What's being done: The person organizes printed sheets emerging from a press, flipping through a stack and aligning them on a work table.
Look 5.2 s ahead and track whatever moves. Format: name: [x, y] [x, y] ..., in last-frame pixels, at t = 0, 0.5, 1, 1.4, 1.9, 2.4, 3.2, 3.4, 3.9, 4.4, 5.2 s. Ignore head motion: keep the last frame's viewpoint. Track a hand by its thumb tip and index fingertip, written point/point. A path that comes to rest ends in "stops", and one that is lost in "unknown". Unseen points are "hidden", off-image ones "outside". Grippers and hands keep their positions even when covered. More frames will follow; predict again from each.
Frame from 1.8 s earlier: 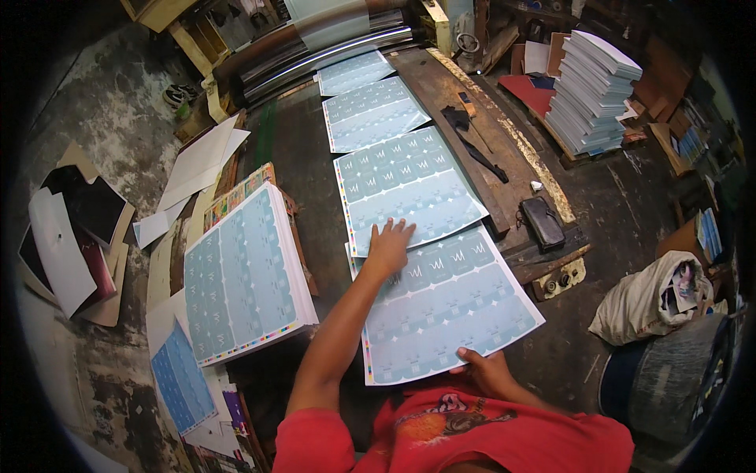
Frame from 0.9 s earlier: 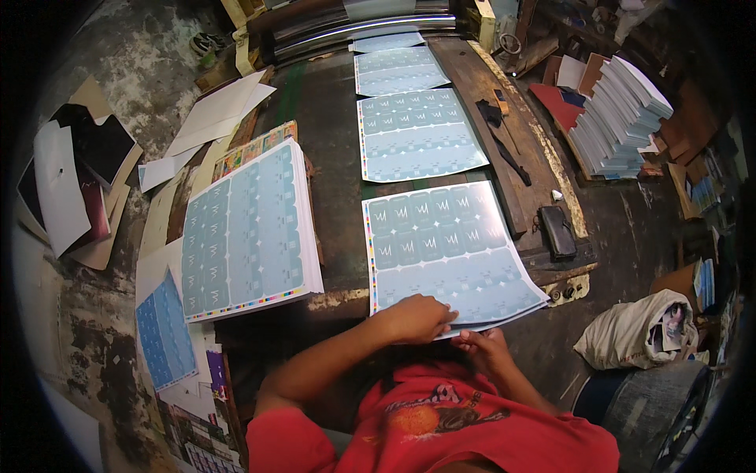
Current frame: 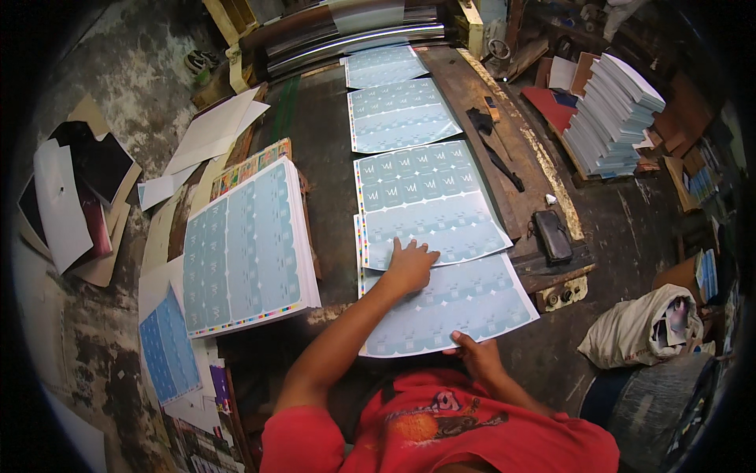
blue printed sheet: [428, 203] [420, 179] [351, 79] stops
blue printed sheet: [446, 302] [444, 299] [432, 276] [430, 249] [430, 225] [424, 194] [307, 85] stops
blue printed sheet: hidden hidden hidden [483, 323] [459, 319] [455, 314] [416, 303] [415, 285] [425, 238] [322, 108] [322, 108]
blue printed sheet: [243, 251] [243, 251] [243, 251] [243, 251] [243, 251] [243, 251] [243, 251] [243, 251] [243, 251] [241, 255] [287, 239]
left hand: [421, 271]/[435, 255] [423, 245]/[426, 208] [438, 362]/[459, 330] [444, 318]/[454, 304] [430, 298]/[446, 281] [422, 255]/[437, 241] outside/[555, 433] outside/[557, 463] [337, 333]/[277, 249] [295, 298]/[287, 279] [332, 325]/[338, 308]
right hand: [455, 334]/[461, 318] [460, 352]/[465, 333] [464, 345]/[461, 332] [466, 324]/[458, 320] [466, 324]/[460, 331] [471, 345]/[462, 346] [486, 337]/[472, 344] [484, 318]/[468, 329] [475, 277]/[456, 286] [458, 268]/[426, 261] [411, 299]/[392, 286]

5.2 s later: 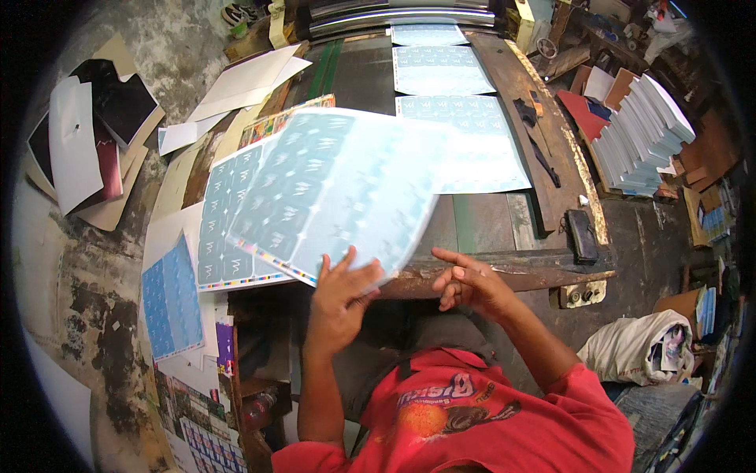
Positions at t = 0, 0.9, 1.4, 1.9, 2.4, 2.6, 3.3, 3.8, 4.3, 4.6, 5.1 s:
blue printed sheet: [343, 189] [472, 211] [453, 125] stops
blue printed sheet: [227, 225] [270, 203] [265, 202] [427, 213] [467, 254] [473, 251] [468, 197] [464, 138] stops
blue printed sheet: hidden hidden hidden [264, 206] [264, 206] [266, 204] [262, 208] [432, 223] [479, 272] [476, 259] [472, 220]
left hand: [369, 290]/[380, 272] [329, 254]/[324, 237] [314, 254]/[318, 241] [387, 308]/[366, 247] [354, 272]/[326, 235] [333, 255]/[327, 238] [303, 252]/[317, 245] [406, 324]/[405, 297] [342, 268]/[332, 249] [322, 248]/[324, 244] [331, 254]/[328, 243]
right hand: [461, 270]/[435, 256] [475, 272]/[456, 281] [479, 237]/[460, 240] [470, 262]/[456, 266] [475, 314]/[461, 320] [478, 309]/[461, 316] [484, 255]/[467, 258] [480, 271]/[468, 267] [481, 333]/[468, 336] [490, 317]/[469, 324] [491, 279]/[468, 286]

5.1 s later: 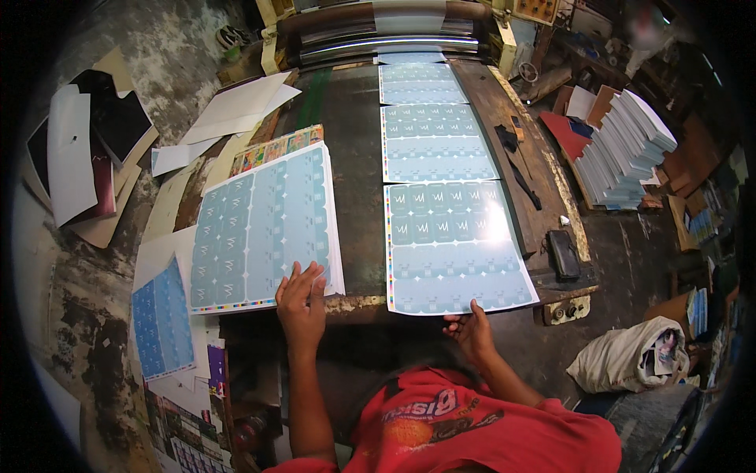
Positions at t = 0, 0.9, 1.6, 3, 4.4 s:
blue printed sheet: [455, 246] [405, 60] stops
blue printed sheet: [260, 232] [420, 257] [461, 293] [411, 91] [411, 91]
blue printed sheet: hidden [261, 232] [267, 230] [432, 262] [454, 241]
left hand: [321, 280]/[318, 270] [385, 343]/[378, 312] [326, 288]/[316, 270] [374, 329]/[360, 298] [333, 289]/[319, 276]
right hand: [476, 301]/[454, 309] [462, 303]/[452, 301] [470, 350]/[456, 354] [469, 308]/[459, 305] [492, 313]/[477, 311]

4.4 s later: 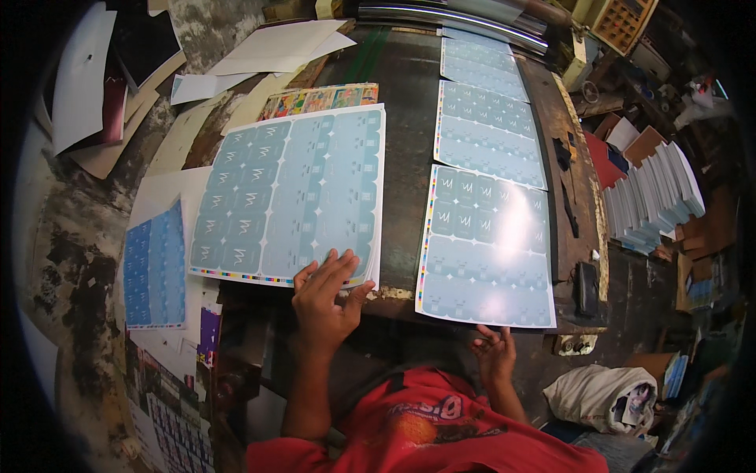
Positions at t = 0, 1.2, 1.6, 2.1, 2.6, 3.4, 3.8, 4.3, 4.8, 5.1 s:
blue printed sheet: [488, 245] [492, 174] [493, 158] [518, 86] stops
blue printed sheet: [289, 195] [299, 186] [300, 192] [469, 221] [500, 241] [505, 175] [519, 146] stops
blue printed sheet: hidden hidden hidden [281, 206] [304, 206] [289, 193] [506, 266] [528, 288] [511, 259] [569, 192]
blue printed sheet: hidden hidden hidden hidden hidden hidden [265, 209] [301, 204] [308, 224] [300, 232]
left hand: [369, 282]/[354, 262] [356, 268]/[347, 263] [347, 279]/[343, 270] [412, 336]/[405, 313] [366, 293]/[352, 255] [273, 253]/[295, 237] [403, 351]/[411, 329] [364, 291]/[356, 265] [370, 281]/[360, 261] [349, 270]/[345, 261]
right hand: [510, 330]/[494, 323] [401, 137]/[411, 126] [520, 195]/[530, 187] [473, 274]/[452, 273] [478, 283]/[463, 291] [492, 216]/[473, 215] [466, 292]/[449, 290] [472, 319]/[455, 319] [501, 271]/[475, 271] [503, 272]/[497, 265]

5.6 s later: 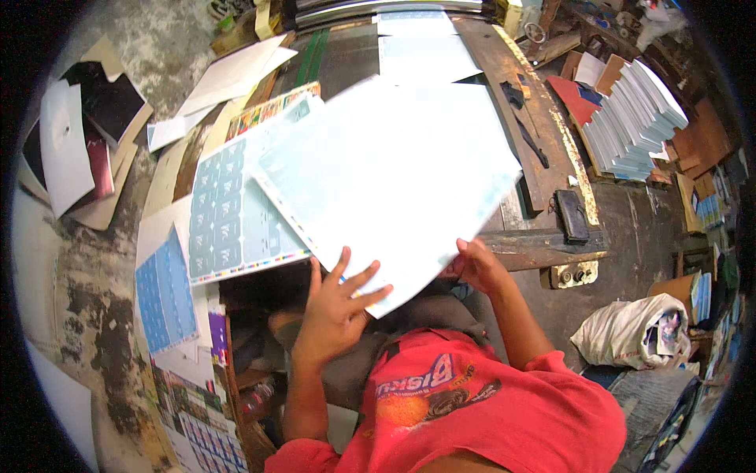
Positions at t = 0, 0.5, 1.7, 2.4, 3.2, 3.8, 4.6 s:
blue printed sheet: [390, 189] [454, 221] [438, 24] stops
blue printed sheet: [240, 207] [259, 186] [245, 193] [242, 186] [474, 198] [462, 148] [453, 87]
blue printed sheet: hidden hidden hidden [312, 193] [261, 189] [257, 191] [449, 214]
left hand: [358, 307]/[390, 287] [327, 255]/[316, 231] [328, 243]/[321, 228] [268, 233]/[284, 230] [345, 258]/[317, 215] [322, 238]/[313, 225] [363, 264]/[321, 198]
right hand: [457, 239]/[439, 237] [465, 290]/[453, 295] [469, 240]/[463, 228] [458, 269]/[444, 263] [458, 261]/[441, 268] [460, 203]/[444, 209] [460, 272]/[451, 275]

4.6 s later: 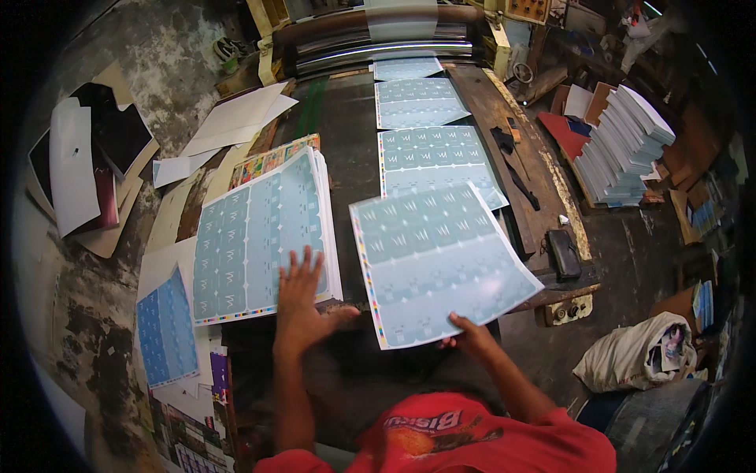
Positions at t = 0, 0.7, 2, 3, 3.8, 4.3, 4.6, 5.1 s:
blue printed sheet: [439, 263] [449, 249] [447, 103] stops
blue printed sheet: [257, 242] [254, 245] [435, 272] [511, 245] [492, 156] stops
blue printed sheet: hidden hidden [266, 249] [276, 233] [413, 233] [467, 293] [468, 279] [460, 251]
left hand: [357, 314]/[317, 253] [319, 292]/[317, 278] [385, 362]/[376, 311] [305, 287]/[301, 274] [379, 336]/[387, 320] [394, 378]/[399, 370] [396, 363]/[401, 355] [393, 324]/[395, 318]
right hand: [452, 317]/[444, 320] [466, 298]/[446, 306] [453, 319]/[444, 322] [450, 314]/[449, 302] [474, 321]/[483, 323] [481, 344]/[490, 346] [472, 334]/[482, 336] [471, 339]/[482, 339]

